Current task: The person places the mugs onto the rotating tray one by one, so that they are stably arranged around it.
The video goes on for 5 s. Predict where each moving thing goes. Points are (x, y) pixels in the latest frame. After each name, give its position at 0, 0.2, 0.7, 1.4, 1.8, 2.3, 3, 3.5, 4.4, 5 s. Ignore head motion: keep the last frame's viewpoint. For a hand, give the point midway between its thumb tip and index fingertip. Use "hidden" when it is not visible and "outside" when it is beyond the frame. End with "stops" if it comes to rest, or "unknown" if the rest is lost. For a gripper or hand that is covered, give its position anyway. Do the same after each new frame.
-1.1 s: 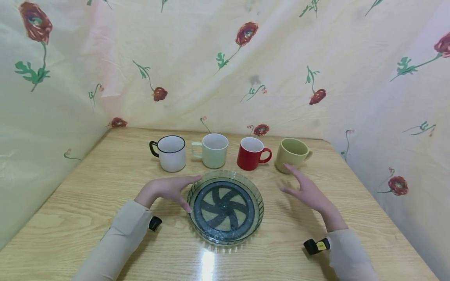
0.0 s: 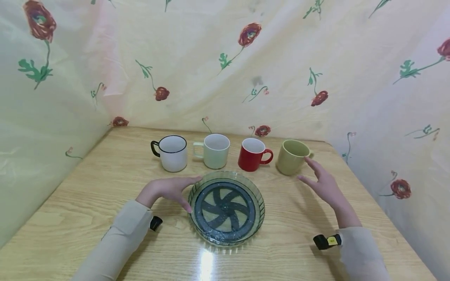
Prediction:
right hand: (309, 166) (311, 165) (313, 162) (319, 156) (320, 155) (318, 153) (316, 154) (315, 158) (315, 167) (316, 165)

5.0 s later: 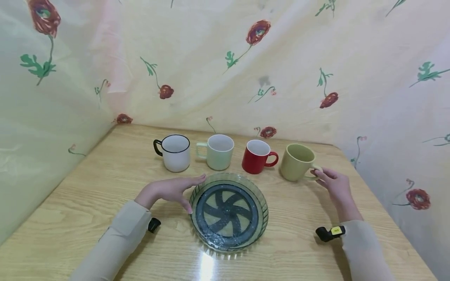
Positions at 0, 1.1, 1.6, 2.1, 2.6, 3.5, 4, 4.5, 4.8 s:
olive green mug: (297, 162) (300, 169) (297, 171) (292, 170) (281, 172) (251, 173) (244, 170) (236, 172) (235, 173)
right hand: (324, 170) (328, 175) (326, 178) (320, 179) (311, 179) (279, 176) (271, 173) (265, 175) (263, 175)

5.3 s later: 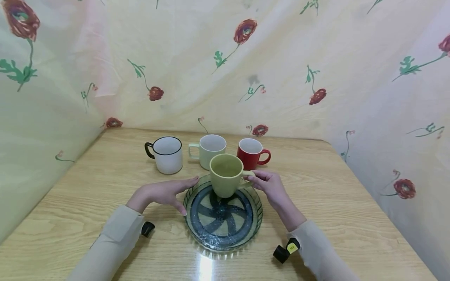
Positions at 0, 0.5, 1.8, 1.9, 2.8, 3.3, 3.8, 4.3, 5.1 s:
right hand: (254, 175) (254, 176) (252, 172) (252, 172) (248, 169) (249, 168) (255, 164) (280, 149) (279, 151)

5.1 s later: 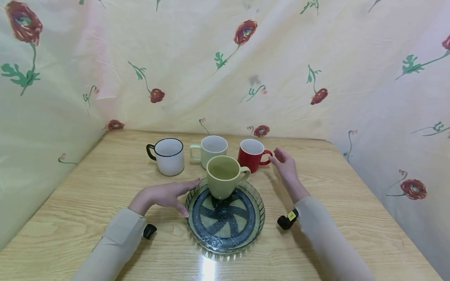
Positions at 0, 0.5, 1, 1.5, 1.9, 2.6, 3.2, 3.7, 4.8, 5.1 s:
red mug: (252, 155) (252, 156) (253, 157) (253, 157) (253, 158) (252, 158) (255, 160) (264, 163) (270, 174) (265, 177)
right hand: (281, 152) (277, 155) (276, 158) (275, 158) (275, 159) (275, 158) (278, 160) (288, 163) (300, 175) (295, 177)

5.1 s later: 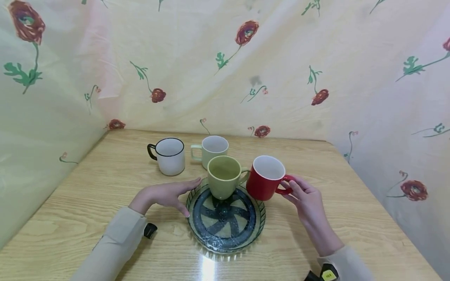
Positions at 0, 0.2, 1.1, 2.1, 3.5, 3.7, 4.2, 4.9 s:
olive green mug: (224, 177) (224, 177) (219, 178) (214, 180) hidden (207, 184) (207, 184) hidden
red mug: (266, 178) (262, 180) (252, 177) (247, 177) (239, 177) (239, 179) (239, 179) (236, 182)
right hand: (295, 178) (291, 178) (281, 177) (275, 177) (268, 178) (267, 179) (267, 179) (263, 180)

